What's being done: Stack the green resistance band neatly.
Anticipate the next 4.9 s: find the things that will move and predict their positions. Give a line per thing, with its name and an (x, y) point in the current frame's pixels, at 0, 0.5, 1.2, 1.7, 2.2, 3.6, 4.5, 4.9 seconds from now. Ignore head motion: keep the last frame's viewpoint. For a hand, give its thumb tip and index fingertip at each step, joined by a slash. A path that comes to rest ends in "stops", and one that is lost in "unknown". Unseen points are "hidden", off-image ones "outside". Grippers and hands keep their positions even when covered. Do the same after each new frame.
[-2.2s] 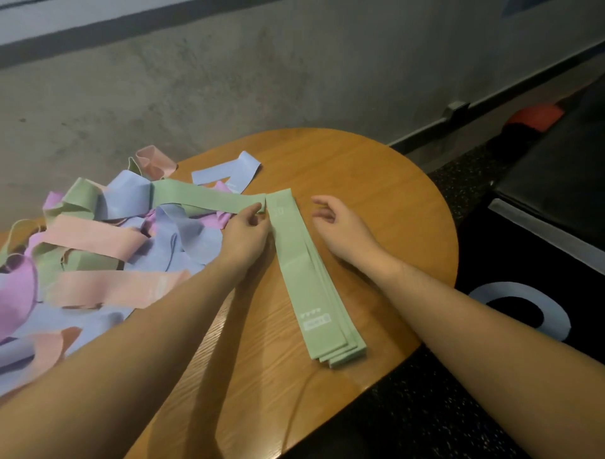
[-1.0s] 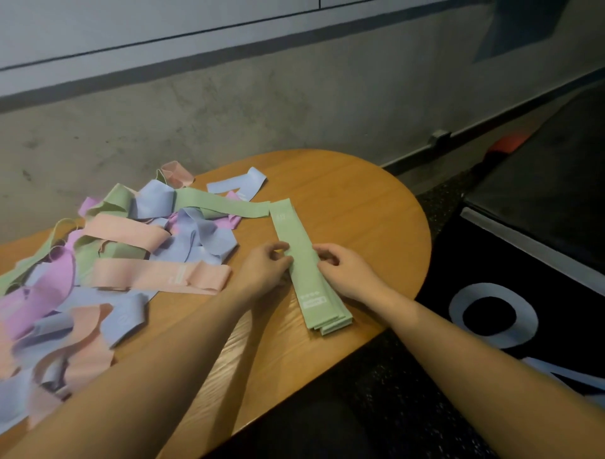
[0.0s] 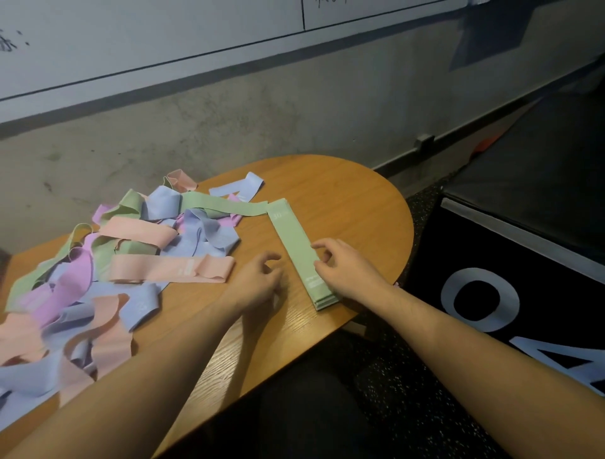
green resistance band: (135, 248) (135, 248) (135, 248) (134, 252) (132, 257) (168, 268) (161, 275) (170, 273)
left hand: (282, 265)/(282, 254) (172, 286)/(180, 277) (108, 306)/(117, 301) (113, 305)/(104, 288) (117, 308)/(109, 283) (120, 288)/(119, 268) (102, 303)/(99, 298) (98, 310)/(121, 290)
right hand: (315, 258)/(311, 241) (230, 278)/(221, 271) (136, 269)/(118, 268) (129, 257)/(108, 243) (143, 260)/(140, 256) (175, 265)/(173, 263) (152, 287)/(176, 282) (192, 259)/(204, 266)

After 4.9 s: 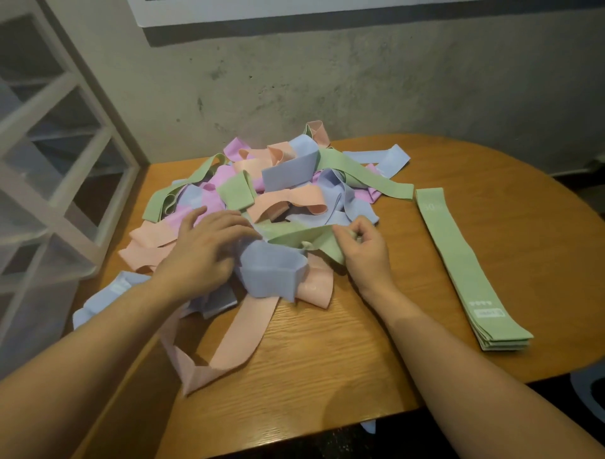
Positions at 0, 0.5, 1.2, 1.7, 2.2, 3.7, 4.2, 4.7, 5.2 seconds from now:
green resistance band: (307, 237) (308, 243) (332, 232) (334, 235) (302, 241) (322, 246) (368, 218) (399, 206) (439, 222)
blue resistance band: (269, 268) (257, 278) (256, 296) (254, 313) (254, 313) (254, 313) (254, 313) (254, 313) hidden
left hand: (232, 251)/(257, 237) (277, 246)/(270, 218) (273, 237)/(269, 222) (328, 259)/(330, 228) (268, 235)/(273, 230) (281, 156)/(270, 160) (345, 154)/(342, 155) (349, 122)/(351, 128) (404, 158)/(419, 150)
right hand: (335, 229)/(351, 242) (310, 232)/(320, 219) (351, 229)/(351, 209) (332, 231)/(338, 221) (315, 242)/(327, 234) (293, 206)/(292, 189) (376, 135)/(358, 126) (397, 199)/(392, 201) (458, 245)/(444, 224)

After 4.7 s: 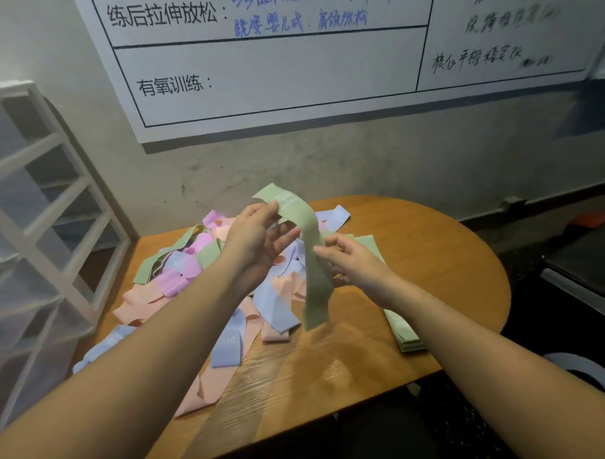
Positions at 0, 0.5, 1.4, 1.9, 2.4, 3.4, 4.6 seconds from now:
stack of green resistance bands: (402, 326) (402, 326) (402, 326) (402, 326) (402, 326) (396, 303) (384, 286)
green resistance band: (315, 251) (350, 260) (381, 287) (381, 295) (375, 300) (385, 297) (382, 281)
left hand: (276, 203)/(279, 206) (324, 219)/(333, 213) (363, 238)/(356, 233) (363, 245)/(356, 231) (359, 245)/(347, 231) (369, 259)/(377, 245) (360, 295)/(361, 291)
right hand: (313, 246)/(313, 248) (368, 274)/(359, 261) (398, 298)/(399, 282) (401, 302)/(406, 302) (409, 282)/(408, 281) (385, 255)/(387, 237) (404, 297)/(400, 282)

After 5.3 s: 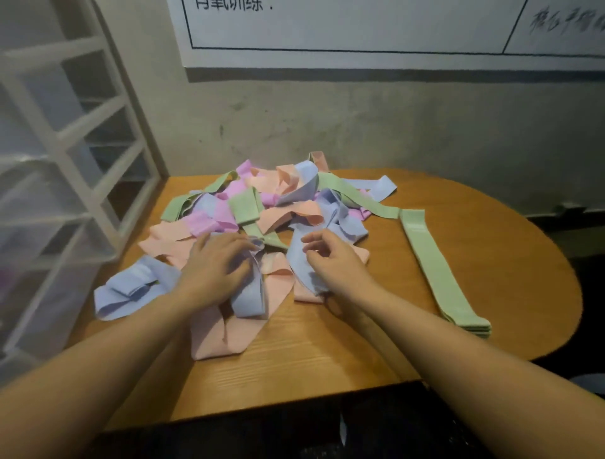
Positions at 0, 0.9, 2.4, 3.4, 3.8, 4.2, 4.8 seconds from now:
green resistance band: (247, 209) (247, 212) (303, 259) (352, 269) (396, 310) (463, 284) (437, 348)
blue resistance band: (250, 289) (252, 294) (263, 299) hidden hidden hidden hidden
left hand: (250, 259)/(258, 250) (241, 255)/(250, 258) (264, 262)/(269, 254) (396, 238)/(390, 239) (436, 228)/(414, 216) (450, 196)/(487, 182) (471, 230)/(492, 243)
right hand: (310, 250)/(302, 241) (263, 245)/(263, 239) (350, 266)/(336, 262) (433, 240)/(444, 205) (490, 200)/(467, 190) (533, 175)/(507, 172) (491, 235)/(483, 232)

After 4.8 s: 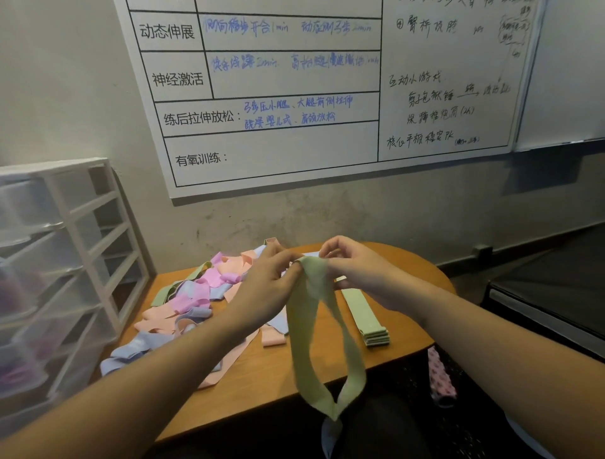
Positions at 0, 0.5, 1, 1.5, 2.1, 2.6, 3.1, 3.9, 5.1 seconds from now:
stack of green resistance bands: (364, 317) (364, 317) (364, 317) (364, 317) (364, 317) (364, 317) (364, 317) (362, 326) (356, 306)
green resistance band: (321, 331) (316, 333) (345, 322) (356, 321) (352, 287) (357, 294) (358, 306) (360, 314) (354, 301)
left hand: (303, 258)/(312, 262) (302, 260)/(315, 269) (333, 271)/(336, 262) (344, 274)/(351, 264) (323, 262)/(327, 252) (340, 260)/(336, 254) (341, 274)/(336, 264) (339, 279)/(333, 265) (353, 283)/(351, 280)
right hand: (317, 260)/(315, 260) (318, 273)/(321, 261) (336, 263)/(344, 256) (351, 267)/(351, 274) (365, 291)/(361, 285) (363, 296)/(363, 281) (366, 299)/(363, 295) (351, 279)/(351, 261) (362, 291)/(364, 279)

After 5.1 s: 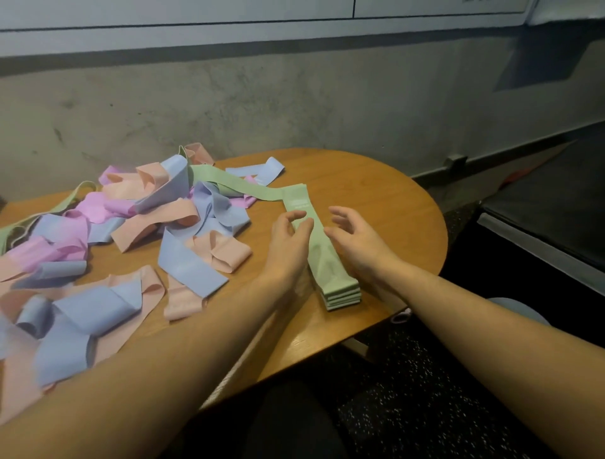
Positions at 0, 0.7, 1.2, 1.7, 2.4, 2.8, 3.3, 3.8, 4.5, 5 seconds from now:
green resistance band: (234, 183) (234, 183) (213, 177) (204, 185) (207, 219) (220, 240) (200, 252) (154, 287) (93, 328) (112, 334)
left hand: (310, 215)/(308, 210) (207, 225)/(214, 224) (205, 231)/(213, 223) (208, 234)/(215, 215) (204, 249)/(203, 213) (199, 250)/(207, 244) (175, 249)/(165, 257) (98, 288)/(124, 267) (87, 316)/(79, 273) (99, 315)/(123, 307)
right hand: (324, 226)/(328, 207) (246, 212)/(238, 202) (227, 183)/(233, 166) (212, 199)/(216, 200) (207, 251)/(205, 221) (234, 239)/(236, 250) (224, 246)/(217, 253) (194, 288)/(186, 282) (101, 298)/(85, 291) (148, 290)/(133, 294)

